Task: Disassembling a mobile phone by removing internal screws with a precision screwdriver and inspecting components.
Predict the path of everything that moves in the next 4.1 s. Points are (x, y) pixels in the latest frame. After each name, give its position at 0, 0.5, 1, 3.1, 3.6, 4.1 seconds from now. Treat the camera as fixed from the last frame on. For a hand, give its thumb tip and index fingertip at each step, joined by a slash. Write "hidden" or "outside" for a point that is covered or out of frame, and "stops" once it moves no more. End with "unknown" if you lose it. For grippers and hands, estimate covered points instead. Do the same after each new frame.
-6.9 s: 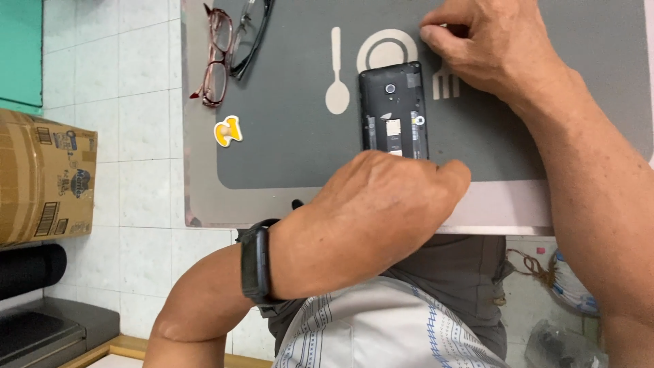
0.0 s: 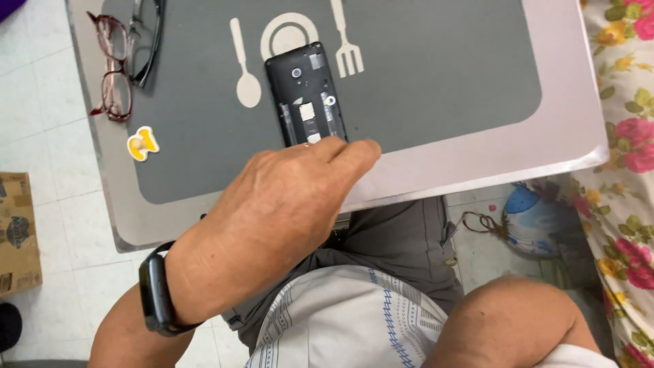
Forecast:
gold precision screwdriver: hidden hidden hidden (191, 106) (196, 121) (223, 77)
left hand: (310, 181)/(350, 172) (349, 157)/(328, 169) (277, 44)/(250, 50) (161, 93)/(170, 85) (169, 113)/(170, 101) (198, 57)/(196, 31)

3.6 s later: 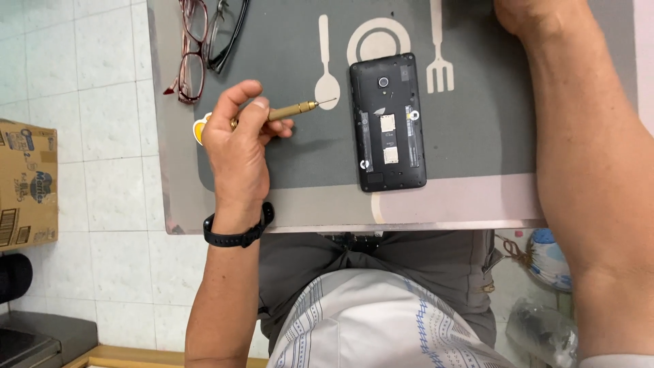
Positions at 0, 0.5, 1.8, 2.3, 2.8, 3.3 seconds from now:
gold precision screwdriver: (283, 112) (336, 76) (404, 42) (398, 38) (404, 34) (424, 45)
left hand: (262, 101)/(262, 88) (319, 53)/(323, 27) (387, 26)/outside (389, 23)/outside (391, 22)/outside (409, 25)/outside

